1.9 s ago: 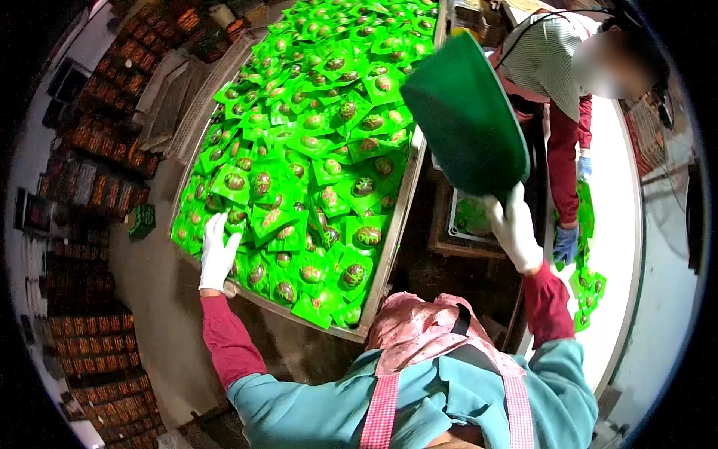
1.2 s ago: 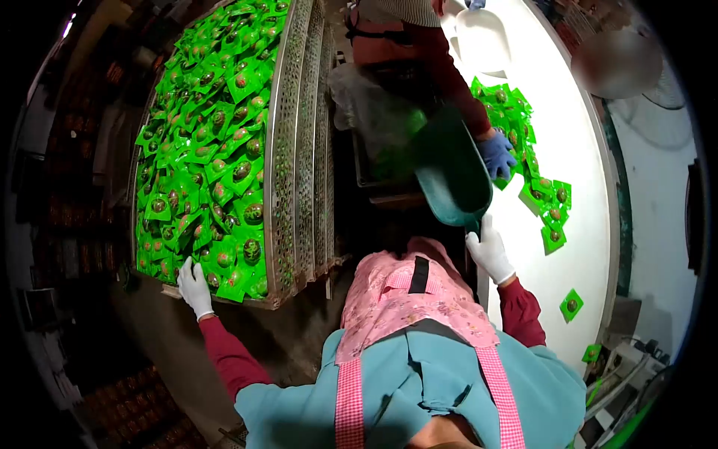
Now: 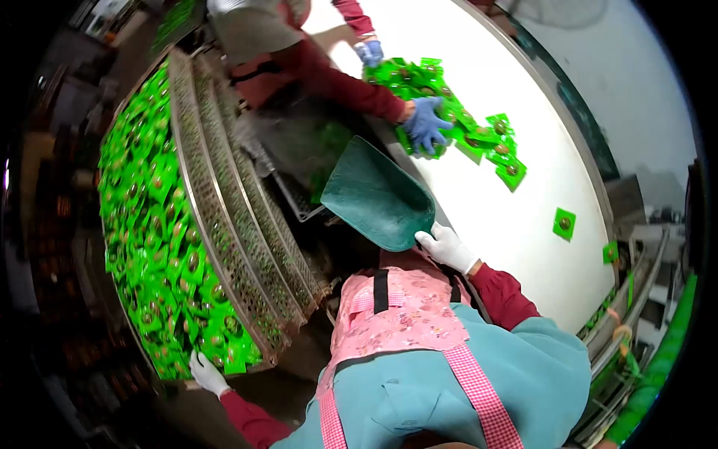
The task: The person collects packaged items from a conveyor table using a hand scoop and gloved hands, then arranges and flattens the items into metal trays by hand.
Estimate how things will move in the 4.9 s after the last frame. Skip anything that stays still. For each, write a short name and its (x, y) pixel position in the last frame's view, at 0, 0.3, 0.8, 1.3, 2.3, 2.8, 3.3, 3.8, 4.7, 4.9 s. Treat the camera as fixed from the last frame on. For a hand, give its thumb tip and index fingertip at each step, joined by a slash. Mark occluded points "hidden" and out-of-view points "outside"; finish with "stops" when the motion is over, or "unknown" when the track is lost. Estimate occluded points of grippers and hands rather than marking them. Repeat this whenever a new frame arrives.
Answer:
dark green plastic hand scoop: (379, 196) (464, 171) (337, 159) (334, 168) (328, 184) stops
left hand: (199, 354)/(193, 350) (198, 354)/(193, 351) (197, 356)/(193, 352) (197, 358)/(194, 353) (168, 355)/(149, 348) (179, 359)/(171, 354) (169, 373)/(154, 363) (160, 332)/(147, 315) (160, 319)/(151, 308) (161, 319)/(150, 309)
right hand: (419, 234)/(426, 231) (483, 222)/(484, 232) (386, 184)/(383, 175) (328, 208)/(317, 198) (211, 312)/(200, 306) (212, 312)/(200, 307) (217, 309)/(200, 299) stops

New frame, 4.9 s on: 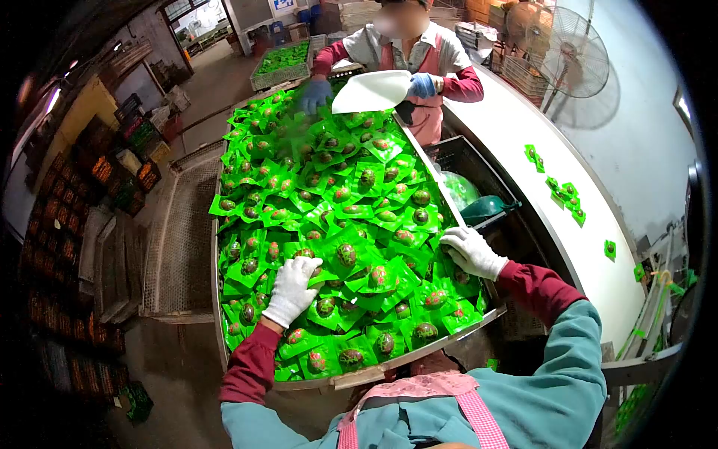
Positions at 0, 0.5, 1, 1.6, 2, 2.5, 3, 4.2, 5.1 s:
left hand: (320, 284)/(318, 262) (321, 283)/(320, 259) (318, 281)/(319, 259) (316, 284)/(318, 260) (313, 285)/(317, 259) (321, 289)/(321, 266) (412, 315)/(432, 303) (444, 221)/(433, 190) (329, 274)/(319, 247)
right hand: (452, 253)/(443, 241) (450, 251)/(443, 236) (379, 290)/(371, 267) (453, 224)/(459, 202) (353, 266)/(338, 242) (455, 304)/(441, 280) (476, 281)/(477, 263) (468, 297)/(470, 275) (364, 198)/(367, 185)

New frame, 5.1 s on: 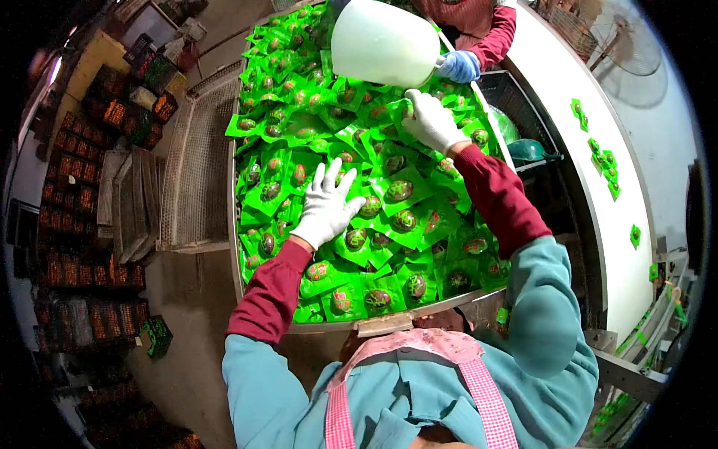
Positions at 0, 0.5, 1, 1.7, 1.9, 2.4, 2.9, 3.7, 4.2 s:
left hand: (360, 202)/(351, 171) (349, 210)/(347, 175) (358, 256)/(372, 235) (346, 303)/(346, 277) (325, 282)/(326, 266) (249, 204)/(235, 181) (250, 201)/(240, 174) (246, 210)/(241, 190) (247, 210)/(245, 187)
right hand: (406, 119)/(410, 105) (397, 207)/(388, 186) (420, 174)/(413, 151) (332, 228)/(315, 206) (283, 175)/(270, 165) (264, 173)/(268, 167) (248, 168)/(248, 167) (246, 154)/(246, 150) (239, 142)/(242, 140)

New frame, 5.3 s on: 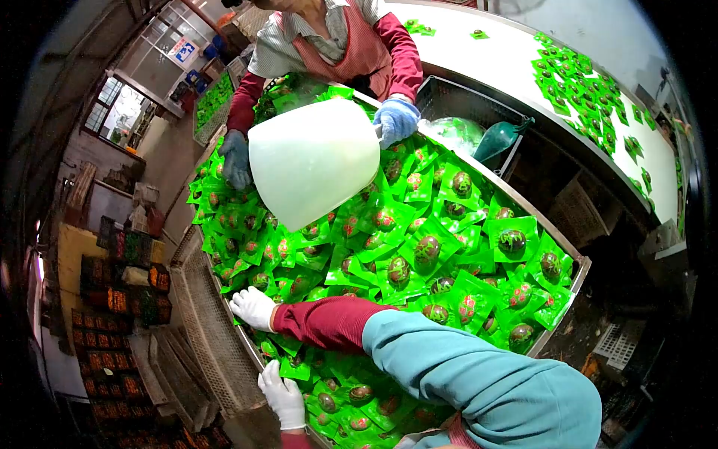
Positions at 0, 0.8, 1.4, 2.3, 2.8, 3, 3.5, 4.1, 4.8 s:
left hand: (288, 380)/(275, 363) (289, 380)/(276, 363) (290, 374)/(280, 366) (288, 374)/(279, 367) (289, 374)/(279, 366) (287, 375)/(278, 368) (287, 377)/(278, 367) (288, 375)/(284, 368) (325, 414)/(314, 403)
right hand: (242, 315)/(239, 308) (249, 335)/(245, 318) (274, 333)/(267, 325) (242, 309)/(242, 302) (234, 302)/(230, 293) (221, 269)/(221, 260) (236, 281)/(227, 281) (321, 351)/(281, 345) (309, 352)/(283, 346)

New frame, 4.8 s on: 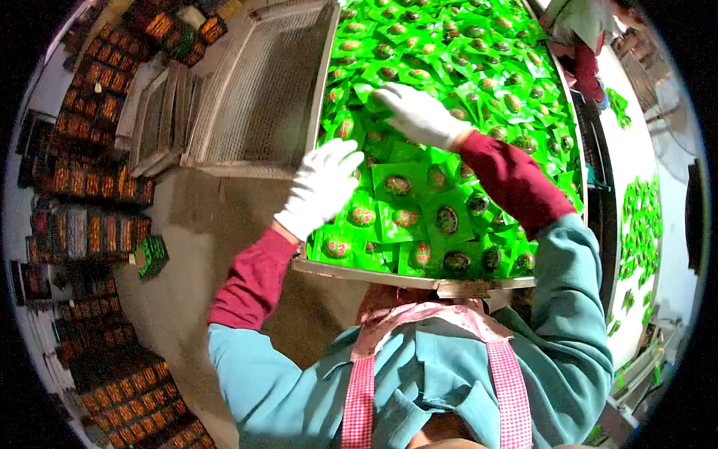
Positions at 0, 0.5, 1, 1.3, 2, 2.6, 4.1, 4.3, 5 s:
left hand: (346, 181)/(352, 161) (362, 123)/(363, 96) (366, 103)/(363, 80) (362, 104)/(359, 83) (360, 103)/(358, 81) stops
right hand: (393, 117)/(381, 93) (384, 125)/(377, 107) (457, 60)/(460, 34) (467, 25)/(471, 13) (471, 15)/(474, 6) (481, 47)/(465, 32) (491, 25)/(491, 19) (518, 30)/(522, 20) (492, 4)/outside

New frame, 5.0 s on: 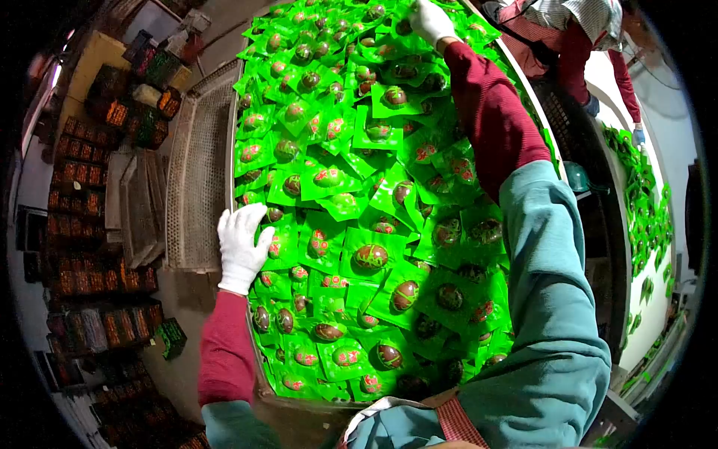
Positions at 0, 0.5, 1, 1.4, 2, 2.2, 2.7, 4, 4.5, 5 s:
left hand: (268, 231)/(261, 209) (269, 230)/(262, 208) (271, 230)/(261, 210) (271, 228)/(260, 209) (271, 224)/(263, 207) (273, 225)/(264, 209) (274, 230)/(266, 217) (298, 212)/(301, 201) (304, 220)/(308, 198) (327, 356)/(331, 325)
right hand: (411, 14)/(415, 5) (308, 85)/(307, 60) (297, 85)/(298, 72) (265, 141)/(260, 116) (307, 202)/(311, 182) (309, 194)/(312, 186) (351, 131)/(361, 129) (336, 176)/(324, 158) (424, 350)/(416, 318) (471, 407)/(479, 400)

